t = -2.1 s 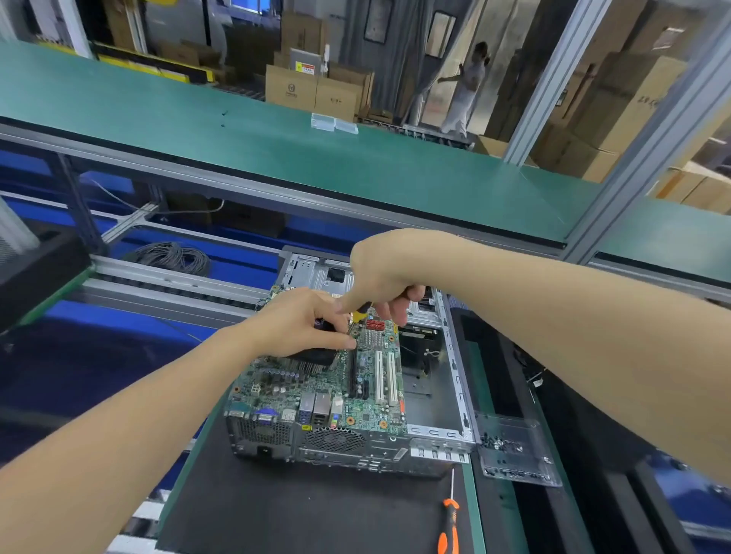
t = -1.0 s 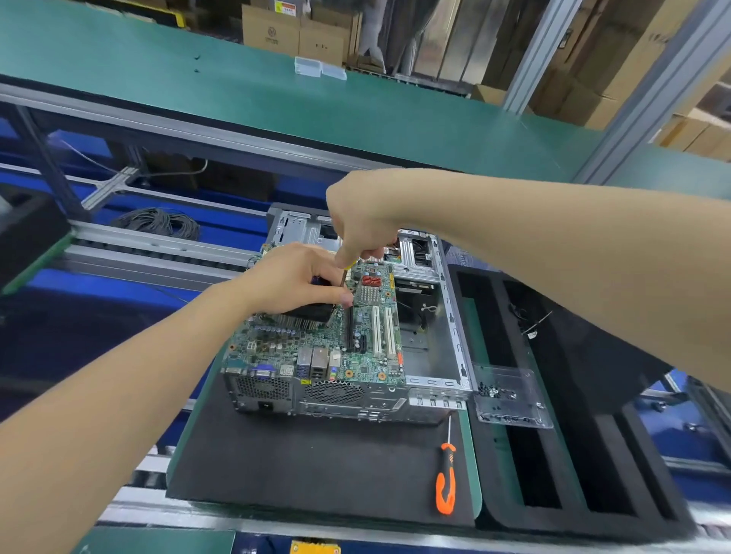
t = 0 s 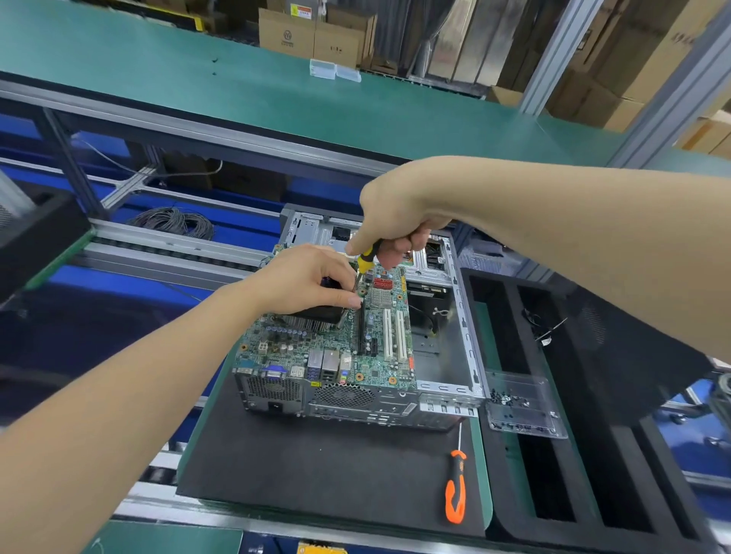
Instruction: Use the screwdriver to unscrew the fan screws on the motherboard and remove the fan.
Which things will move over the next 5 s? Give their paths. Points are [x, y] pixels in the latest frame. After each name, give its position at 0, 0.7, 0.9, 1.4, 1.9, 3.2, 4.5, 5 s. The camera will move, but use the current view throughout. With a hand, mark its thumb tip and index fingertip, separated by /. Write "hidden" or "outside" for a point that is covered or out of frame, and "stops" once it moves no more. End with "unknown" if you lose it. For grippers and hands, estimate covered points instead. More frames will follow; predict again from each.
right hand: [349, 243]/[383, 248] [346, 242]/[403, 260] [356, 264]/[393, 261] [342, 261]/[384, 246] [352, 268]/[379, 251] [329, 247]/[396, 258] [359, 267]/[373, 249] [346, 260]/[400, 265]

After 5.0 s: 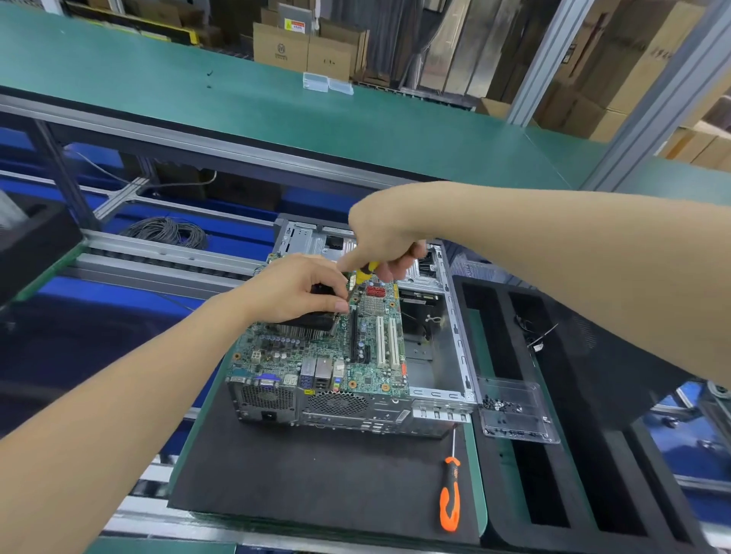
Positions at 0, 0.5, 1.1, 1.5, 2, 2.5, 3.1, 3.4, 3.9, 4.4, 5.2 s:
yellow and black screwdriver: [362, 276] [347, 280] [330, 240] [271, 225] [270, 236] [269, 240] [324, 219] [355, 243] [350, 248] stops
black CPU fan with heatsink: [307, 314] [307, 314] [307, 314] [307, 314] [307, 314] [307, 314] [300, 298] [298, 298] [298, 305] stops
left hand: [349, 306]/[344, 306] [345, 307]/[340, 303] [286, 234]/[305, 242] [258, 278]/[260, 268] [260, 275]/[268, 272] [265, 288]/[273, 268] [294, 328]/[291, 273] [286, 323]/[281, 265] [285, 251]/[281, 258] [341, 275]/[347, 283] [341, 273]/[348, 284]
right hand: [338, 268]/[391, 273] [353, 285]/[351, 268] [322, 234]/[343, 221] [262, 217]/[281, 208] [259, 230]/[273, 220] [255, 233]/[270, 223] [315, 216]/[329, 208] [343, 239]/[355, 232] [340, 245]/[350, 239] [322, 243]/[351, 237] [352, 250]/[354, 232]

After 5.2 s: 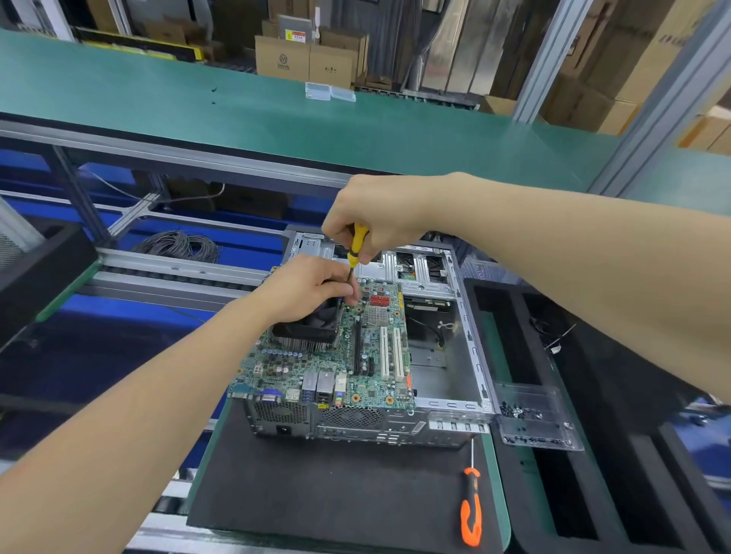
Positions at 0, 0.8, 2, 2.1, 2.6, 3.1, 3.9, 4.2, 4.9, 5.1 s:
yellow and black screwdriver: [353, 258] [351, 256] [356, 260] [356, 260] [370, 244] [370, 290] [388, 270] [387, 288] [374, 295] [369, 293]
left hand: [350, 285]/[358, 296] [349, 284]/[349, 299] [347, 285]/[350, 297] [349, 286]/[349, 297] [358, 330]/[349, 282] [330, 352]/[324, 301] [341, 302]/[342, 270] [353, 304]/[363, 312] [349, 313]/[357, 320] [350, 314]/[358, 322]
right hand: [360, 262]/[361, 244] [357, 255]/[358, 243] [323, 240]/[383, 246] [336, 241]/[380, 251] [372, 246]/[373, 235] [370, 297]/[374, 288] [392, 264]/[398, 271] [389, 278]/[419, 279] [377, 287]/[403, 274] [371, 284]/[382, 274]

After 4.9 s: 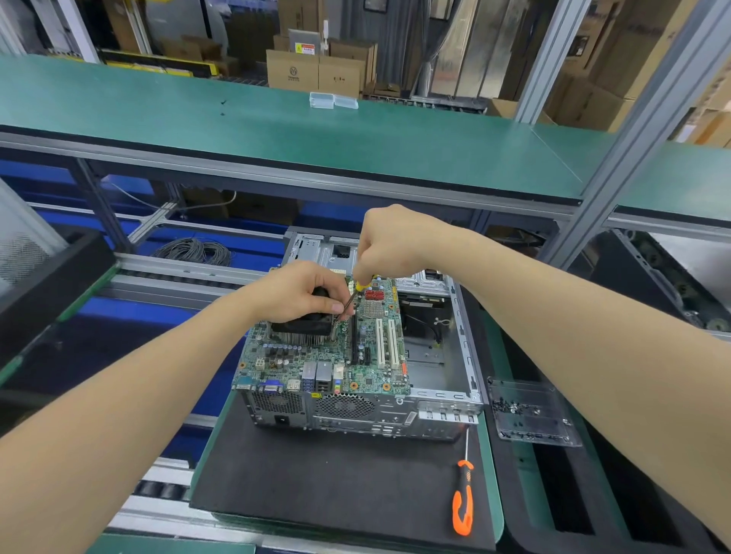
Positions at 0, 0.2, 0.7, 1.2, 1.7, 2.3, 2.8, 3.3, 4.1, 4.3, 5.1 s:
yellow and black screwdriver: [360, 287] [356, 286] [348, 278] [346, 275] [344, 279] [342, 274] [346, 276] [347, 278] [336, 277] [339, 277] [351, 258]
left hand: [341, 306]/[347, 312] [342, 307]/[347, 313] [342, 305]/[347, 313] [345, 300]/[357, 305] [341, 304]/[344, 317] [346, 303]/[350, 315] [351, 308]/[342, 315] [348, 305]/[353, 313] [344, 298]/[355, 310] [344, 297]/[357, 303] [341, 338]/[349, 279]
right hand: [363, 279]/[386, 266] [357, 277]/[370, 268] [325, 248]/[363, 253] [348, 277]/[352, 262] [328, 257]/[368, 260] [338, 282]/[351, 265] [342, 275]/[357, 259] [315, 254]/[374, 263] [338, 282]/[337, 265] [307, 254]/[357, 254] [355, 257]/[352, 248]

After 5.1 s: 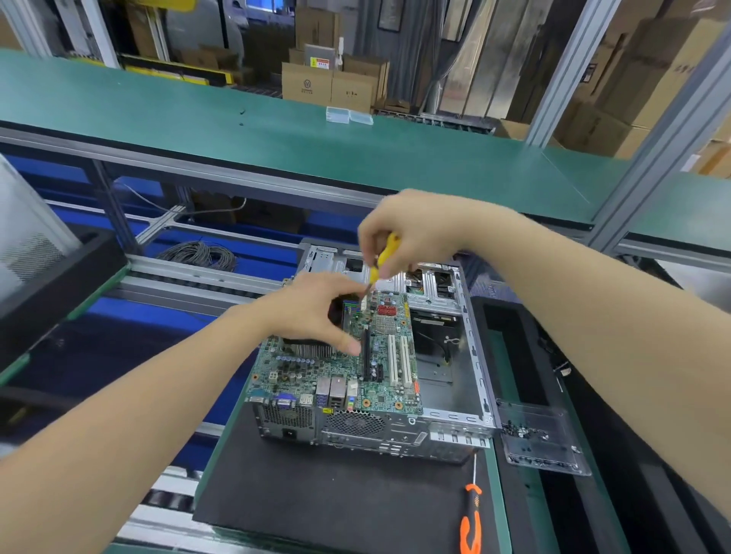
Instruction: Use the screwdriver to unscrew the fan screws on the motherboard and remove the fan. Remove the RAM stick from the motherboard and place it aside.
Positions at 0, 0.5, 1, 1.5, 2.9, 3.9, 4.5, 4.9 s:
yellow and black screwdriver: [373, 275] [383, 303] [530, 245] [634, 349] [581, 392] [501, 401] [494, 484] [485, 482]
black CPU fan with heatsink: [314, 326] [323, 289] [466, 255] [636, 401] [614, 452] [606, 441] stops
left hand: [358, 354]/[365, 294] [348, 310]/[334, 260] [502, 239]/[466, 254] [645, 383]/[623, 385] [574, 397]/[570, 387] [524, 432]/[524, 455] [445, 497]/[429, 510] [445, 490]/[427, 492]
right hand: [378, 275]/[374, 266] [381, 308]/[385, 306] [517, 258]/[514, 272] [632, 432]/[650, 371] [579, 445]/[581, 408] [499, 417]/[496, 419] [487, 490]/[496, 477] [488, 468]/[494, 468]

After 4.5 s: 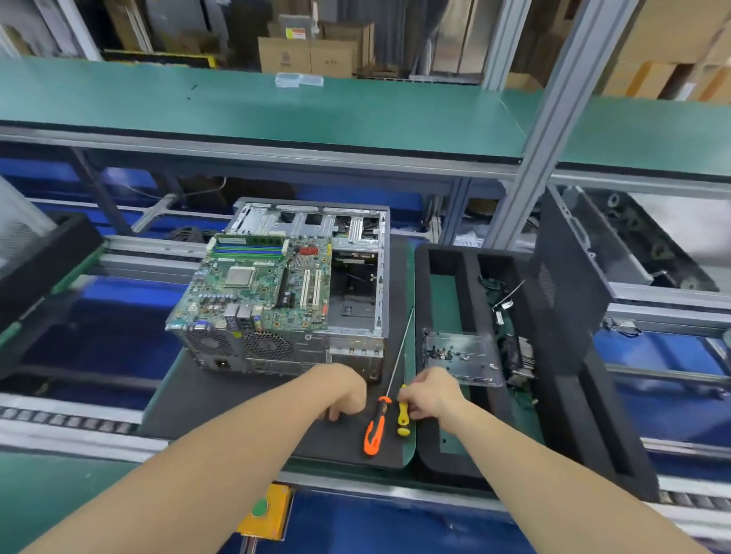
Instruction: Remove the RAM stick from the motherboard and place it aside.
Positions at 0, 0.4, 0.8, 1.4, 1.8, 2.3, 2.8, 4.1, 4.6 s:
green RAM stick: [250, 241] [250, 241] [250, 241] [250, 241] [250, 241] [250, 241] [244, 239] [458, 262] [428, 294]
left hand: [345, 401]/[334, 413] [344, 395]/[336, 401] [343, 291]/[342, 311] [201, 228]/[205, 238] [208, 237]/[194, 250] [205, 238]/[194, 251] [220, 233]/[227, 233] [445, 252]/[448, 243] [418, 282]/[429, 278]
right hand: [397, 400]/[410, 390] [401, 382]/[408, 384] [398, 274]/[391, 275] [294, 231]/[290, 245] [288, 232]/[289, 244] [298, 240]/[297, 257] [252, 240]/[255, 234] [461, 271]/[462, 269] [432, 300]/[434, 294]

